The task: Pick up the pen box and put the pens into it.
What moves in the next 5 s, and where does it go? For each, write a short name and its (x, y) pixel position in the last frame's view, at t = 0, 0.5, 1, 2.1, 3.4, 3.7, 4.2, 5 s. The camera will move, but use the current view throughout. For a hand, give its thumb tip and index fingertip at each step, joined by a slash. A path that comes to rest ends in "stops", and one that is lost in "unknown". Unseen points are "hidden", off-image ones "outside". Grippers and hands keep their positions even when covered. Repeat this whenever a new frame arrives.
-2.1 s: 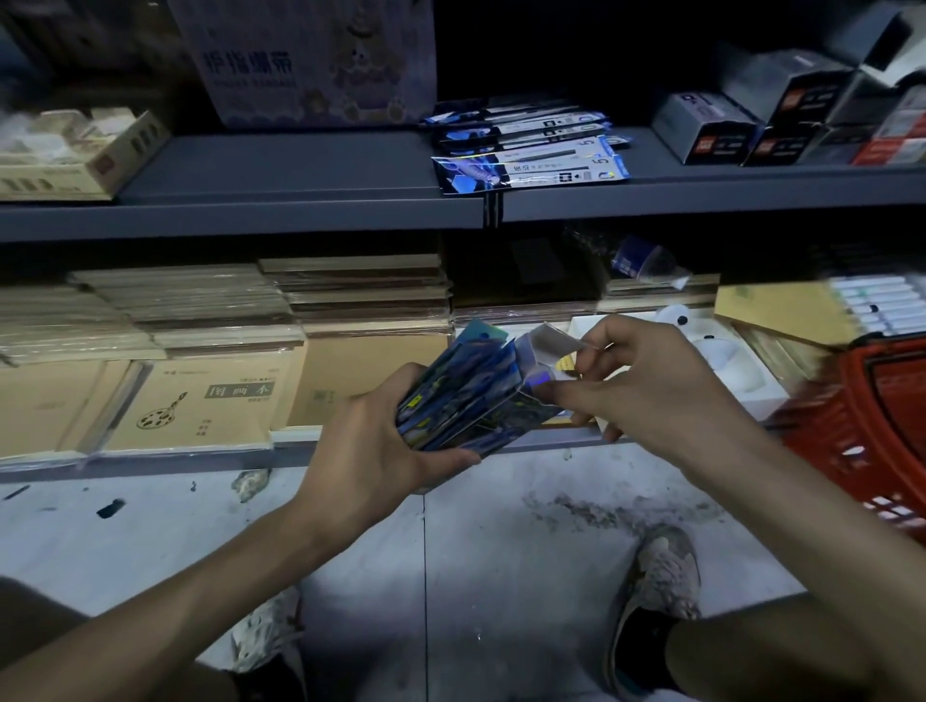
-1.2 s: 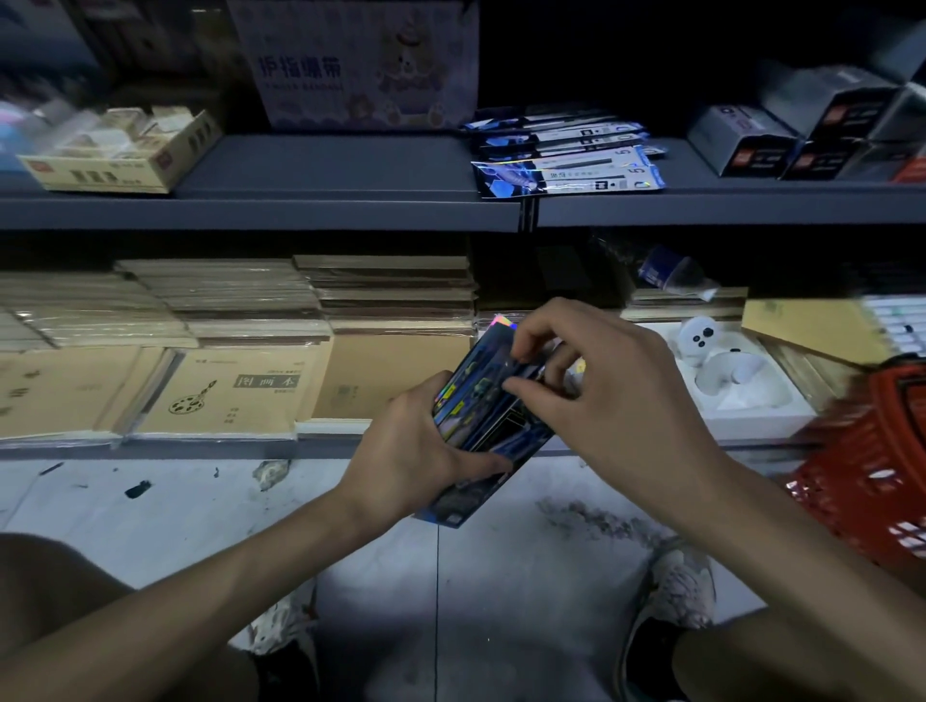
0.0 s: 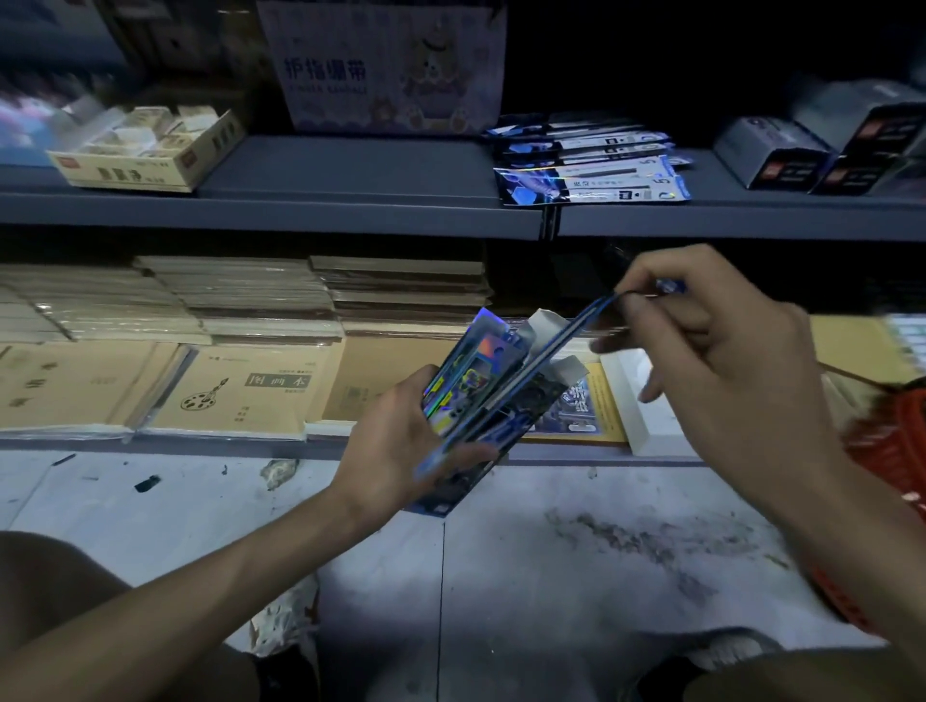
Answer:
dark printed pen box: (509, 420) (490, 402) (497, 407) (543, 399) (531, 426) (504, 431) (513, 417) (568, 415)
bundle of packaged pens: (466, 376) (454, 359) (461, 355) (494, 375) (489, 379) (471, 379) (477, 374) (509, 398)
pen in holographic sleeve: (521, 379) (625, 345) (658, 326) hidden hidden hidden hidden hidden
pen in holographic sleeve: hidden hidden hidden hidden (529, 376) (622, 318) (675, 318) (599, 385)
left hand: (501, 448)/(461, 394) (492, 431)/(452, 383) (503, 427)/(461, 378) (522, 446)/(482, 384) (525, 455)/(483, 398) (507, 452)/(470, 399) (511, 448)/(474, 389) (529, 456)/(497, 396)
right hand: (637, 307)/(630, 303) (661, 307)/(691, 266) (712, 287)/(724, 295) (577, 353)/(588, 386) (597, 326)/(593, 333) (724, 261)/(721, 274) (767, 278)/(765, 285) (577, 400)/(607, 426)

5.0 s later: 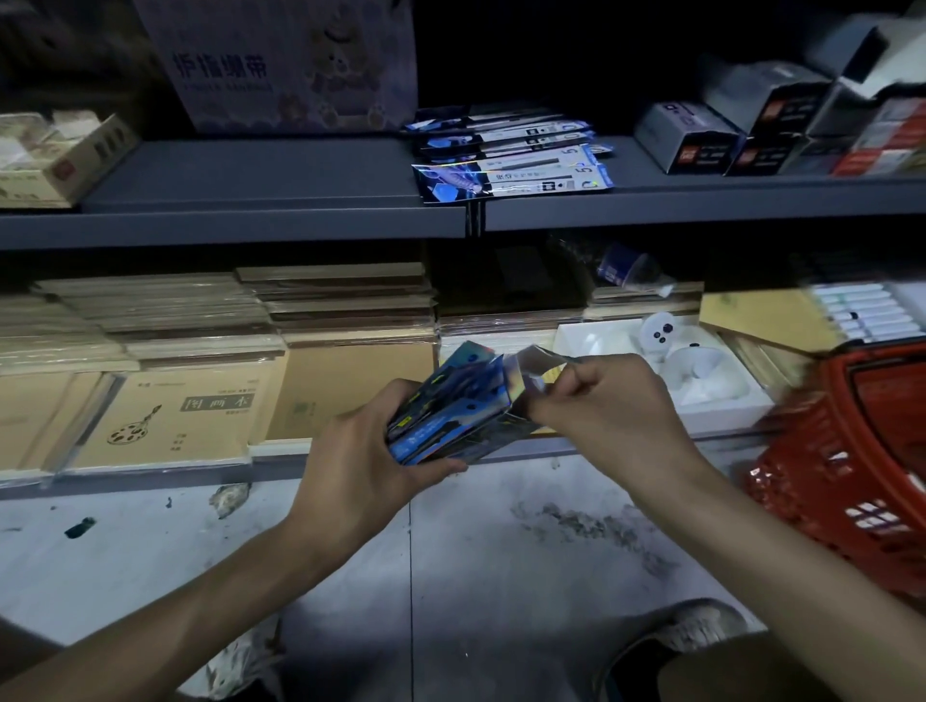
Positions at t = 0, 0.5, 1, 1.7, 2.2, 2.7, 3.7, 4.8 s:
dark printed pen box: (506, 415) (483, 419) (475, 461) (476, 440) (437, 427) (462, 424) (501, 412) (473, 461)
bundle of packaged pens: (446, 404) (426, 394) (445, 411) (423, 397) (405, 381) (417, 384) (442, 403) (440, 402)
pen in holographic sleeve: hidden hidden (437, 415) (473, 379) (583, 357) (613, 326) (522, 391) hidden
left hand: (471, 463)/(433, 403) (466, 465)/(425, 409) (483, 473)/(440, 417) (463, 469)/(422, 412) (444, 456)/(408, 402) (458, 462)/(426, 396) (468, 467)/(432, 412) (477, 477)/(446, 417)
right hand: (512, 400)/(543, 425) (522, 376)/(590, 402) (467, 399)/(487, 400) (565, 315)/(542, 327) (598, 310)/(668, 327) (642, 282)/(703, 298) (505, 380)/(553, 363) (468, 391)/(481, 367)

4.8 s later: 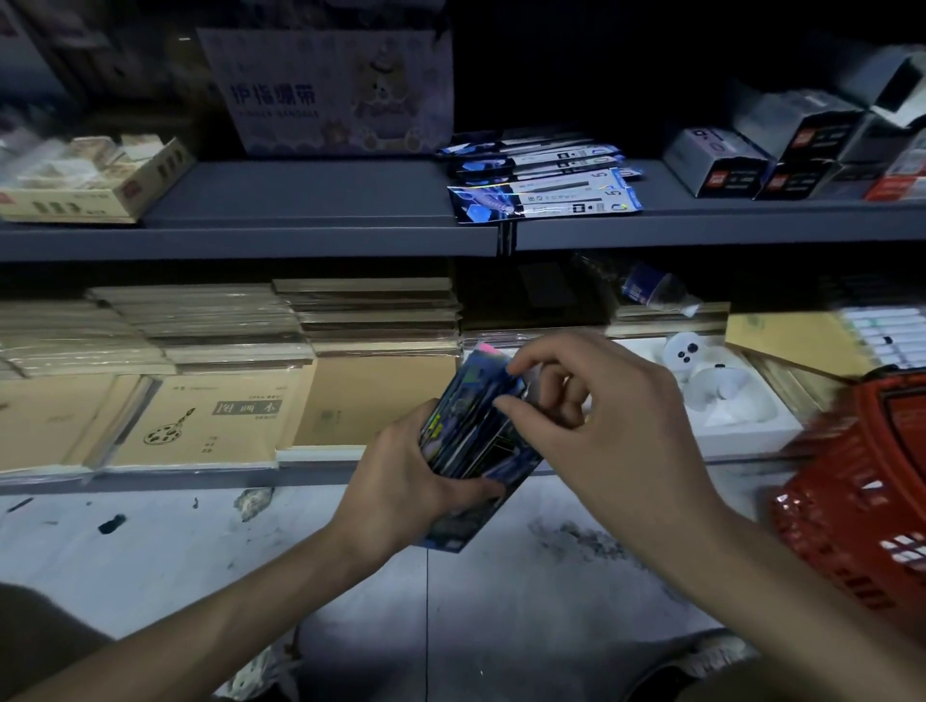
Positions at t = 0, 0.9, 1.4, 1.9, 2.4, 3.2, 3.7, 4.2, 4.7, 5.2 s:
dark printed pen box: (499, 473) (517, 454) (519, 460) (481, 431) (479, 411) (500, 418) (527, 421) (524, 419) (513, 456) (517, 454)
bundle of packaged pens: (469, 414) (493, 419) (485, 431) (438, 396) (431, 381) (454, 392) (473, 404) (474, 402) (469, 430) (471, 429)
pen in holographic sleeve: hidden (480, 400) (493, 382) (639, 272) (647, 308) (614, 347) (548, 389) hidden hidden hidden
left hand: (503, 489)/(474, 429) (513, 486)/(472, 431) (502, 497)/(473, 433) (472, 470)/(439, 414) (471, 449)/(434, 393) (487, 455)/(448, 397) (500, 469)/(461, 415) (501, 470)/(467, 413) (487, 493)/(450, 437) (486, 495)/(451, 435)
right hand: (500, 405)/(514, 382) (521, 351)/(539, 351) (511, 351)/(529, 325) (707, 248)/(743, 253) (715, 298)/(754, 307) (645, 326)/(665, 334) (547, 378)/(576, 400) (556, 355)/(586, 373) (502, 370)/(481, 364) (517, 342)/(503, 345)

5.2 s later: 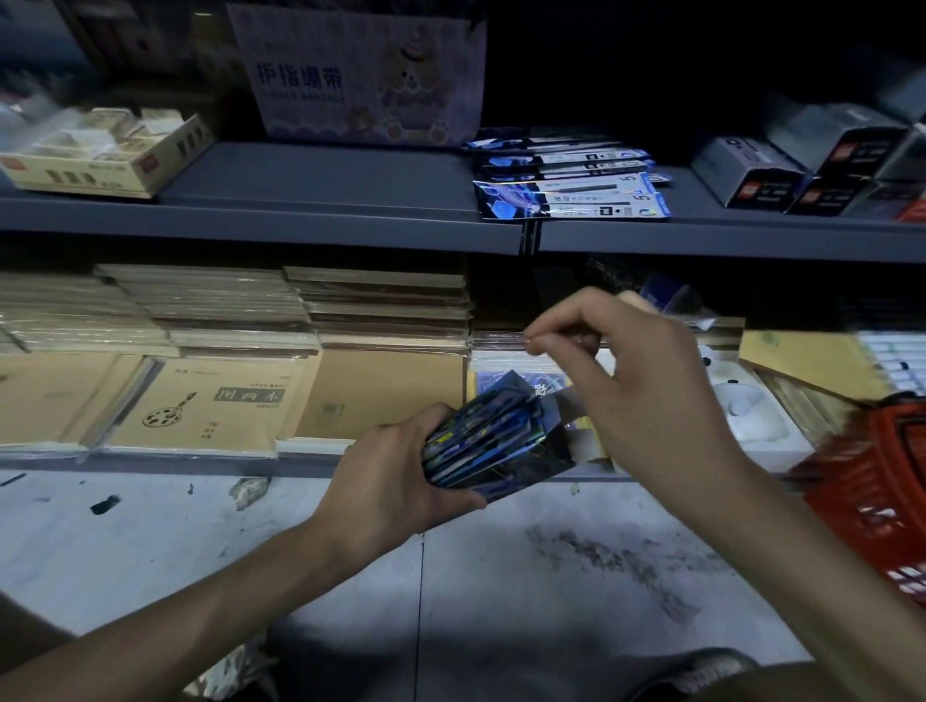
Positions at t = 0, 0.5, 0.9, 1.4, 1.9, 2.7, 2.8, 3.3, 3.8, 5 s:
dark printed pen box: (530, 460) (528, 465) (531, 471) (523, 457) (512, 456) (483, 430) (484, 430) (513, 438) (525, 430) (539, 456)
bundle of packaged pens: (483, 431) (482, 431) (483, 439) (478, 439) (470, 434) (432, 405) (432, 404) (461, 417) (470, 412) (492, 443)
pen in holographic sleeve: hidden hidden (480, 415) (503, 381) (541, 347) (627, 341) (630, 345) (566, 394) hidden hidden
left hand: (496, 500)/(462, 436) (494, 502)/(462, 436) (493, 510)/(462, 444) (487, 501)/(453, 438) (484, 502)/(454, 429) (461, 479)/(436, 420) (462, 479)/(437, 419) (480, 484)/(450, 425) (495, 486)/(463, 426) (497, 503)/(470, 439)
right hand: (541, 344)/(526, 346) (528, 380)/(522, 376) (524, 391)/(530, 395) (574, 323)/(582, 328) (594, 309)/(601, 309) (685, 323)/(694, 332) (686, 322)/(692, 332) (541, 409)/(564, 427) (571, 377)/(595, 405) (617, 327)/(612, 341)

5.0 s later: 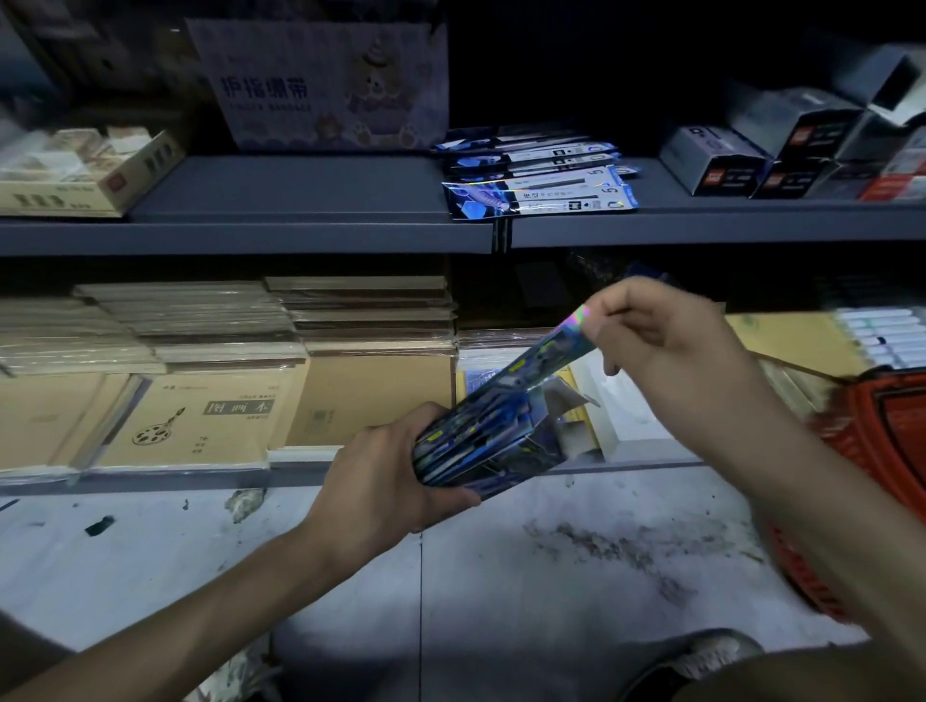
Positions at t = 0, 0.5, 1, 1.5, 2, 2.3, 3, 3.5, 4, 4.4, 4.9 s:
dark printed pen box: (521, 450) (518, 465) (482, 437) (479, 433) (497, 430) (512, 427) (525, 471) (525, 481) (520, 455) (512, 445) (494, 435)
bundle of packaged pens: (475, 440) (474, 443) (438, 407) (437, 398) (449, 407) (459, 412) (482, 446) (486, 455) (474, 439) (469, 435) (460, 427)
pen in holographic sleeve: (509, 381) (520, 377) (655, 304) (648, 323) (603, 353) (544, 389) hidden hidden hidden hidden hidden
pen in holographic sleeve: hidden hidden hidden hidden hidden hidden hidden (486, 434) (508, 380) (501, 384) (544, 369)
left hand: (483, 499)/(452, 437) (493, 509)/(466, 446) (472, 476)/(443, 419) (477, 473)/(450, 415) (482, 472)/(450, 418) (487, 478)/(457, 424) (485, 499)/(466, 428) (486, 504)/(471, 430) (479, 497)/(455, 442) (476, 487)/(458, 433) (463, 465)/(443, 405)
right hand: (586, 319)/(581, 333) (564, 341)/(566, 335) (716, 277)/(753, 288) (702, 296)/(736, 306) (628, 330)/(646, 336) (549, 379)/(562, 410) (538, 388)/(528, 390) (526, 413)/(523, 419) (580, 326)/(580, 336) (572, 306)/(567, 352) (600, 342)/(616, 344)

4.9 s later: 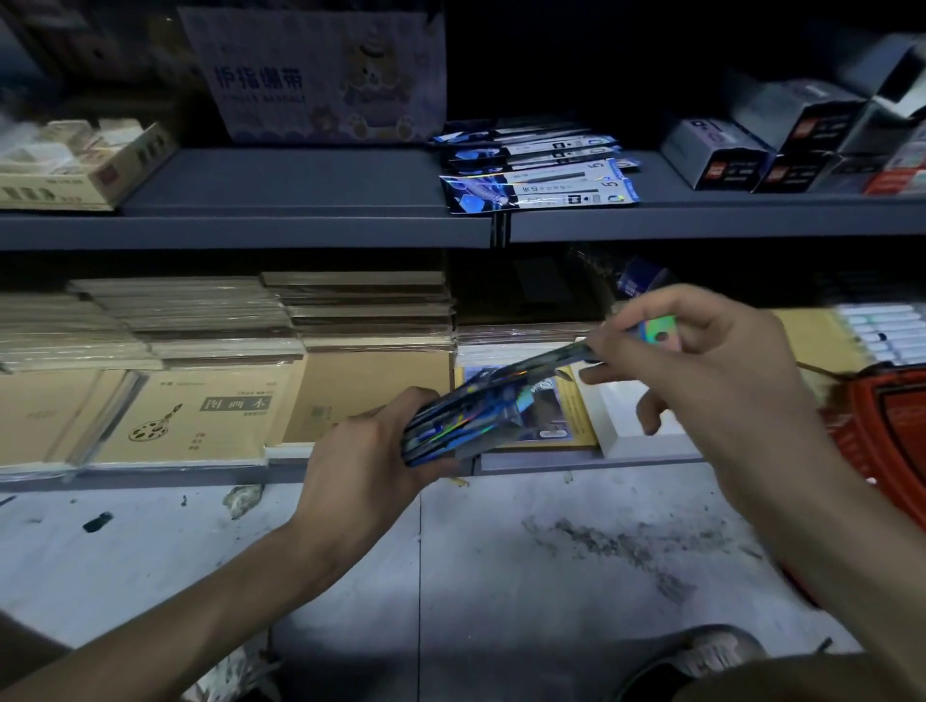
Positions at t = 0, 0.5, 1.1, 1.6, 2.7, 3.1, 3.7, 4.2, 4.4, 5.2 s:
dark printed pen box: (492, 431) (463, 421) (482, 405) (519, 415) (527, 415) (497, 419) (502, 429) (500, 452) (493, 443) (482, 470)
bundle of packaged pens: (457, 424) (417, 390) (433, 397) (465, 411) (460, 418) (440, 405) (455, 406) (473, 411) (463, 408) (452, 438)
pen in holographic sleeve: (543, 365) (630, 320) (630, 352) (569, 382) (548, 392) (522, 391) hidden hidden hidden hidden
left hand: (460, 462)/(440, 402) (459, 457)/(432, 408) (455, 452)/(425, 410) (482, 463)/(458, 404) (492, 479)/(465, 416) (477, 476)/(452, 424) (489, 480)/(461, 424) (478, 481)/(459, 447) (468, 473)/(455, 434) (466, 504)/(442, 465)
right hand: (599, 338)/(615, 340) (692, 320)/(698, 293) (665, 340)/(662, 322) (537, 397)/(574, 372) (504, 409)/(541, 390) (534, 383)/(557, 362) (567, 353)/(601, 340) (537, 360)/(511, 350) (522, 373)/(497, 359) (573, 341)/(570, 348)

